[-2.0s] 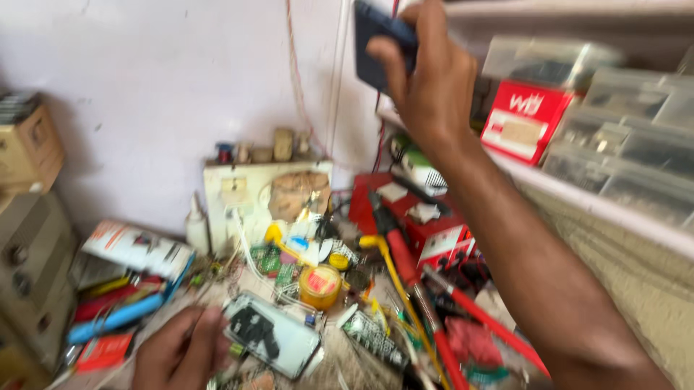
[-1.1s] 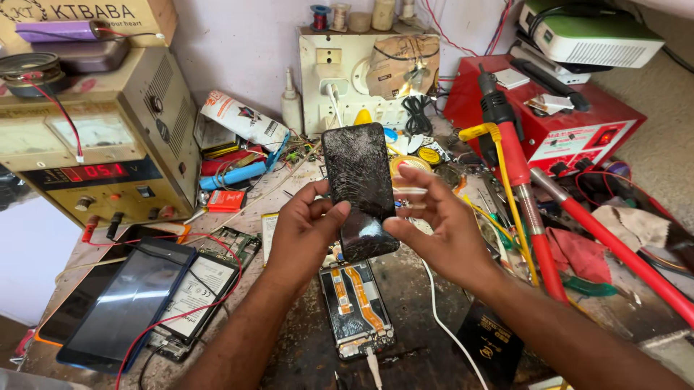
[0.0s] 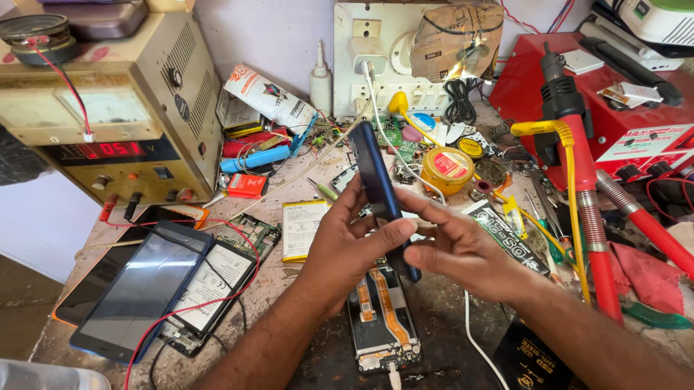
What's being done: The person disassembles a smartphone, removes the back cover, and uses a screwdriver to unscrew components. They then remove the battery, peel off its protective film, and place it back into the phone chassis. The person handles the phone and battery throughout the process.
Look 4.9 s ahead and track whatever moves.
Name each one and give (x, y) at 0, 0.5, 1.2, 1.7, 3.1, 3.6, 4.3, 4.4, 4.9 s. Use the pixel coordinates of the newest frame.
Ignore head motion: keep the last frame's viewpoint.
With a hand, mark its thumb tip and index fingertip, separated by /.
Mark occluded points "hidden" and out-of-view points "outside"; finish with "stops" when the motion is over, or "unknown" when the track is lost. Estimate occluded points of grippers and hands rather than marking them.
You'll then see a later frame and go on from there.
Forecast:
smartphone with cracked screen: (383, 197) (399, 195) (382, 187) (369, 199) (371, 188) (357, 195) (373, 202) stops
left hand: (402, 220)/(380, 174) (407, 224)/(391, 175) (360, 197)/(354, 170) (384, 201)/(379, 197) (414, 236)/(349, 176) (381, 220)/(325, 176) (370, 206)/(351, 165) (377, 209)/(344, 165) (399, 234)/(341, 165)
right hand: (414, 253)/(397, 192) (409, 272)/(402, 184) (426, 238)/(426, 160) (422, 250)/(411, 209) (431, 258)/(430, 213) (413, 270)/(408, 200) (421, 258)/(409, 205) (422, 258)/(406, 204) (429, 248)/(424, 178)

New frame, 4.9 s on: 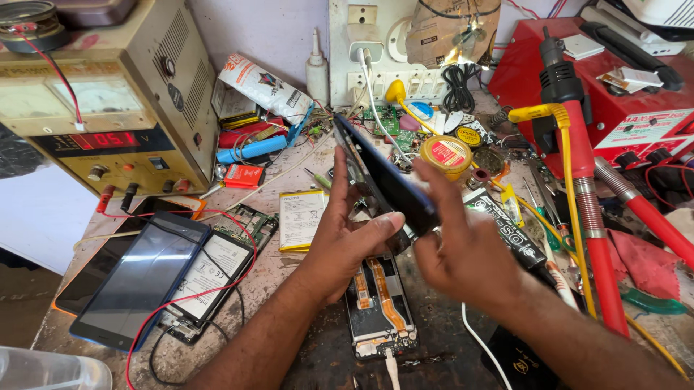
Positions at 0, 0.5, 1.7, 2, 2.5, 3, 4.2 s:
smartphone with cracked screen: (367, 186) (344, 182) (339, 168) (337, 157) (312, 151) (291, 155) (462, 311)
dark blue phone back cover: (390, 177) (410, 155) (282, 145) (249, 195) (230, 227) stops
left hand: (393, 220)/(335, 152) (330, 207)/(351, 163) (334, 200)/(341, 153) (323, 206)/(327, 142) (302, 184)/(310, 133) (250, 160)/(293, 131) (382, 287)/(388, 284)
right hand: (423, 234)/(417, 163) (450, 201)/(435, 152) (370, 212)/(356, 166) (322, 235)/(313, 219) (335, 270)/(326, 255) (374, 293)/(387, 235) (466, 371)/(504, 297)

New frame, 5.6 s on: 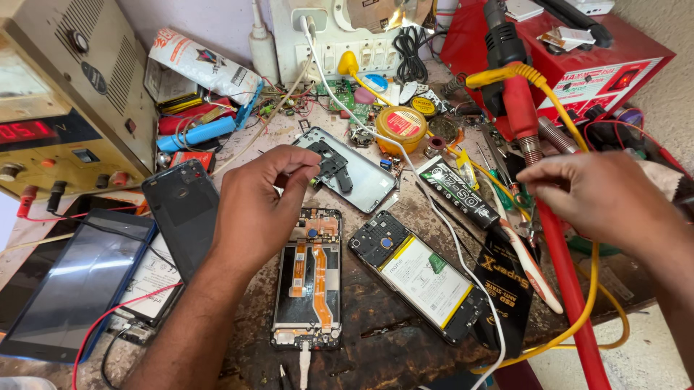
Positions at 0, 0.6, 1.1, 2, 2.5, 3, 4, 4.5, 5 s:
copper-red precision screwdriver: hidden hidden hidden (510, 175) (434, 203) (406, 203) (416, 177) (419, 191) (411, 195)
left hand: (307, 171)/(313, 159) (268, 158)/(274, 146) (256, 156)/(263, 142) (271, 158)/(277, 146) (279, 161)/(285, 153) (284, 164)/(288, 155) (326, 231)/(355, 217) (346, 249)/(378, 236) (348, 252)/(378, 238)
right hand: (536, 195)/(529, 182) (527, 226)/(549, 233) (506, 218)/(535, 232) (533, 187)/(539, 188) (459, 224)/(467, 222) (420, 225)/(426, 211) (420, 188)/(432, 141) (424, 200)/(438, 162) (408, 220)/(422, 173)

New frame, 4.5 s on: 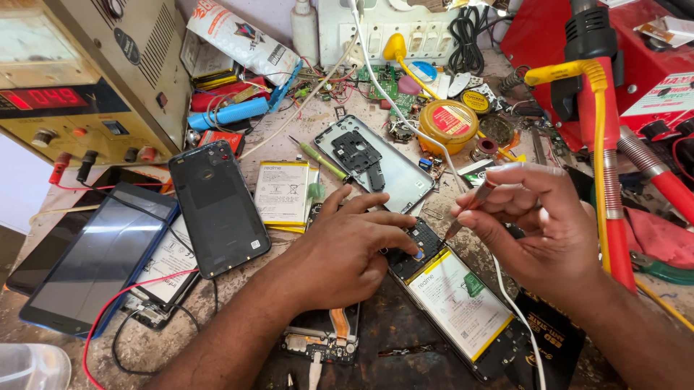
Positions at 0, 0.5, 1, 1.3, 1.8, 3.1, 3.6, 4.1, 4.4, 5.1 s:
smartphone with cracked screen: (455, 300) (454, 299) (455, 297) (455, 297) (452, 299) (445, 292) (439, 301) stops
copper-red precision screwdriver: (470, 209) (459, 213) (460, 218) (457, 216) (455, 212) (443, 214) (432, 220) (431, 228) (428, 223) (434, 225)
left hand: (373, 264)/(411, 254) (375, 267)/(411, 256) (403, 272)/(404, 241) (403, 273)/(412, 239) (397, 301)/(406, 243) (365, 260)/(394, 259) (355, 238)/(383, 228) (202, 112)/(207, 94) (154, 101)/(162, 90) (382, 264)/(386, 253)
right hand: (474, 220)/(500, 177) (450, 240)/(477, 188) (459, 234)/(486, 184) (457, 236)/(476, 186) (450, 232)/(470, 176) (439, 238)/(461, 186) (426, 250)/(439, 199) (428, 247)/(446, 200) (426, 250)/(440, 197) (434, 245)/(452, 190)

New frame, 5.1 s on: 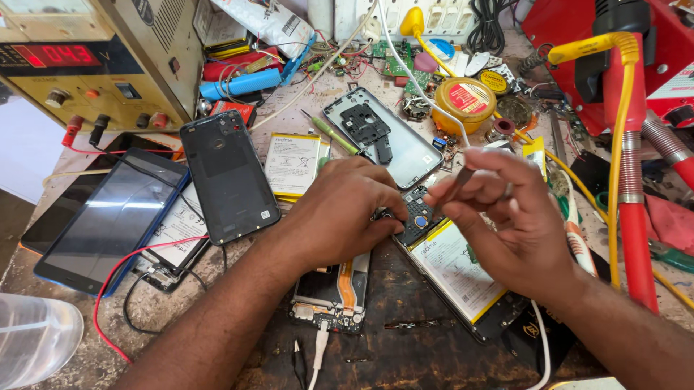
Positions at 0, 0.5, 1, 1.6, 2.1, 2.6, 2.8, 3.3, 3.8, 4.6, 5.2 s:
smartphone with cracked screen: (455, 264) (448, 265) (440, 267) (430, 267) (423, 269) (423, 270) (420, 272) (423, 270) (426, 266) (428, 258) (437, 253)
copper-red precision screwdriver: (452, 191) (431, 202) (433, 204) (395, 175) (386, 178) (371, 174) (377, 191) (374, 179) (379, 185) (410, 152) (408, 156)
left hand: (395, 231)/(400, 220) (386, 237)/(388, 221) (374, 225)/(383, 211) (351, 218)/(372, 199) (344, 202)/(375, 183) (341, 203)/(369, 183) (345, 204)/(373, 183) (335, 180)/(359, 174) (347, 216)/(368, 211) (355, 220)/(371, 216) (365, 221)/(366, 220)
right hand: (451, 213)/(474, 154) (430, 230)/(450, 173) (419, 230)/(441, 170) (395, 203)/(408, 142) (385, 205)/(398, 144) (370, 206)/(380, 144) (369, 214)/(389, 161) (376, 204)/(382, 150) (375, 209)/(387, 153) (410, 177)/(426, 113) (406, 181)/(421, 117)

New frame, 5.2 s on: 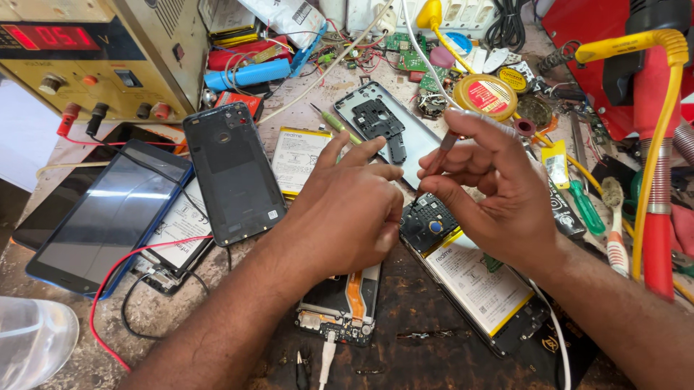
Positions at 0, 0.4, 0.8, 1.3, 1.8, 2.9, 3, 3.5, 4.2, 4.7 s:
smartphone with cracked screen: (473, 273) (474, 280) (471, 280) (478, 279) (475, 278) (478, 276) (478, 275) (482, 274) (488, 270) (491, 271)
copper-red precision screwdriver: (438, 161) (429, 175) (438, 166) (434, 169) (449, 165) (443, 169) (441, 175) (443, 166) (480, 143) (470, 146)
left hand: (384, 229)/(386, 228) (382, 218)/(389, 215) (382, 215)/(408, 206) (382, 216)/(408, 205) (382, 218)/(410, 209) (394, 219)/(416, 204) (394, 217)/(418, 203) (391, 219)/(418, 207) (400, 218)/(422, 203) (401, 219)/(422, 204)
right hand: (432, 187)/(456, 119) (423, 193)/(443, 131) (424, 190)/(448, 125) (421, 196)/(443, 124) (443, 192)/(464, 122) (440, 192)/(456, 128) (443, 190)/(456, 128) (442, 193)/(453, 127) (465, 161)/(498, 97) (463, 172)/(486, 115)

